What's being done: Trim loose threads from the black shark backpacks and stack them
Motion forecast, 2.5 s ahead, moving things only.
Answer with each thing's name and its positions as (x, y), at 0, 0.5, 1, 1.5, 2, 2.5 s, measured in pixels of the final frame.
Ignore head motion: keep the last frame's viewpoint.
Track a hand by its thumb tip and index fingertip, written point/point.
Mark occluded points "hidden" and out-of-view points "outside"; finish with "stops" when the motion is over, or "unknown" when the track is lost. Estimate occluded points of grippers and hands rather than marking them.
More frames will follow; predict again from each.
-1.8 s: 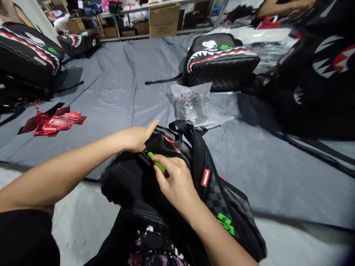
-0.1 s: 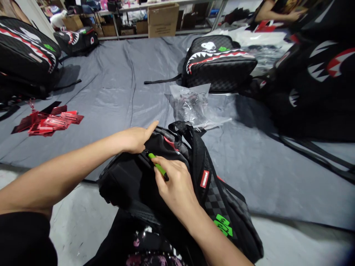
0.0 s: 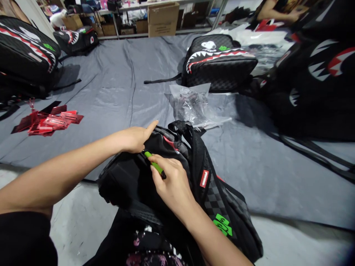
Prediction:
black checkered shark backpack: (183, 194) (183, 194) (182, 193) (183, 193) (180, 194) (174, 193)

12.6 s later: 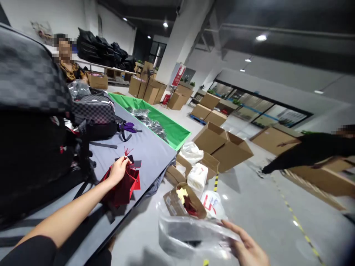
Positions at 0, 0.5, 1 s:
clear plastic bag: (194, 236) (172, 173) (164, 148)
bunch of red hang tags: (122, 183) (139, 147) (145, 153)
left hand: (127, 159)/(130, 163) (146, 156)/(148, 156) (133, 151)/(129, 145)

